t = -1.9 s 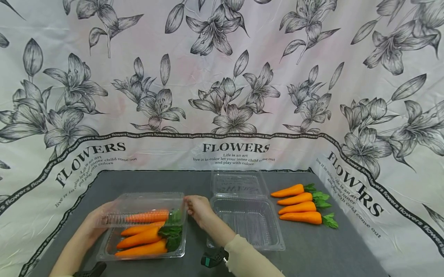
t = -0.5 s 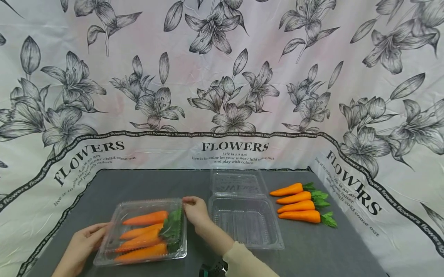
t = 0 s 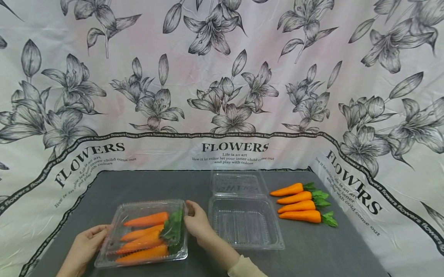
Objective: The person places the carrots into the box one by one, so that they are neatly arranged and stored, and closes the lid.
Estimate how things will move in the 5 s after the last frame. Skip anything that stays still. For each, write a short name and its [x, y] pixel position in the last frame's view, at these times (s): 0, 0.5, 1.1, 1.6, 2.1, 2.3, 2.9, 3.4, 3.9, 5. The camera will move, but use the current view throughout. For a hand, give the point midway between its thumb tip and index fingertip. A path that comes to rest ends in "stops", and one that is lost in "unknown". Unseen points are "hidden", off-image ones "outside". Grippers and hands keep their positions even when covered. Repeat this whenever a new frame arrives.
clear plastic box of four carrots: [145, 232] [143, 232] [142, 230] [145, 226] [148, 224] [149, 224] [149, 223] stops
left hand: [119, 225] [118, 225] [116, 220] [112, 233] stops
right hand: [189, 209] [189, 218] [188, 218] [188, 219] [188, 227] stops

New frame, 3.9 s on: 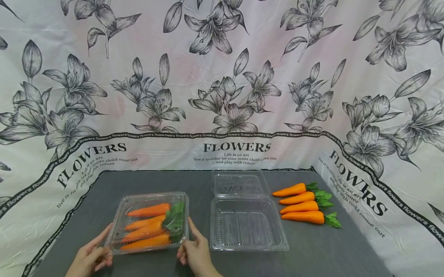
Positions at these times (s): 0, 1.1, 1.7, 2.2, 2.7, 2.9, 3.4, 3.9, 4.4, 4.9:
clear plastic box of four carrots: [150, 222] [152, 221] [153, 219] [153, 219] [152, 219] [151, 218] [148, 214] [144, 204] [141, 198] [140, 196]
left hand: [117, 233] [117, 234] [117, 233] [117, 234] [115, 227] [120, 227] [125, 224] [122, 213] [118, 206] [118, 203]
right hand: [189, 228] [190, 227] [190, 227] [190, 227] [189, 225] [185, 227] [180, 223] [174, 212] [170, 205] [168, 203]

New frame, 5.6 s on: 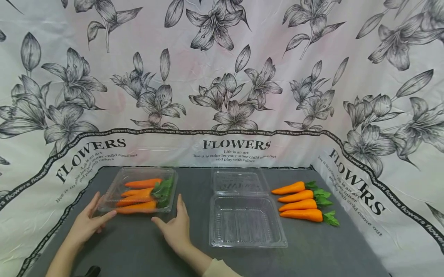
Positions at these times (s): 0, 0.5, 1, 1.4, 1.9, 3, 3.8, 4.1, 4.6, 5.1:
left hand: [112, 200] [104, 199] [145, 206] [183, 216] [209, 220] [226, 228] stops
right hand: [171, 203] [173, 215] [200, 233] [245, 221] [277, 213] [308, 204] [326, 210] [320, 212] [317, 214] [316, 216]

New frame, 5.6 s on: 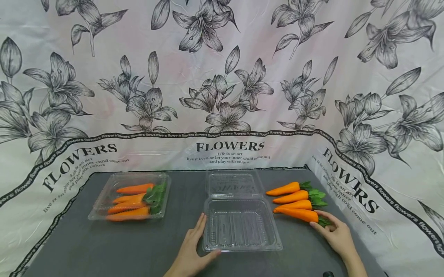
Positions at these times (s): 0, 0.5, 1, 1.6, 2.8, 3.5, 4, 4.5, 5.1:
orange carrot with green leaves: [304, 215] [300, 206] [283, 201] [251, 202] [236, 210] stops
right hand: [315, 215] [311, 208] [294, 203] [263, 203] [247, 210] [248, 208] [260, 198] [278, 195] [304, 196]

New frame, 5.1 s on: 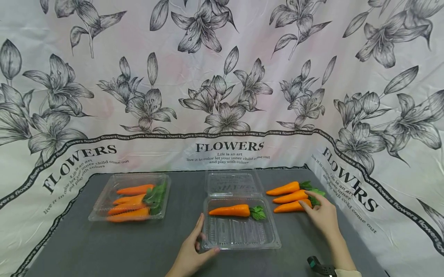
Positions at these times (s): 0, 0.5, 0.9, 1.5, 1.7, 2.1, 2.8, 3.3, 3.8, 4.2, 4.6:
orange carrot with green leaves: [297, 205] [297, 205] [299, 205] [298, 204] [298, 205] [298, 205] [299, 204] [296, 202] [286, 203] [263, 208] [250, 212]
right hand: [304, 195] [311, 198] [309, 202] [307, 205] [307, 205] [307, 205] [308, 205] [305, 204] [295, 205] [275, 208] [263, 212]

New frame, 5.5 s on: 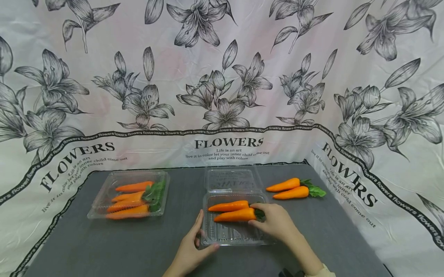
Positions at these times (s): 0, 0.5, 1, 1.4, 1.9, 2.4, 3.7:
right hand: [252, 214] [250, 215] [250, 216] [252, 212] [261, 204] [276, 197] [306, 191]

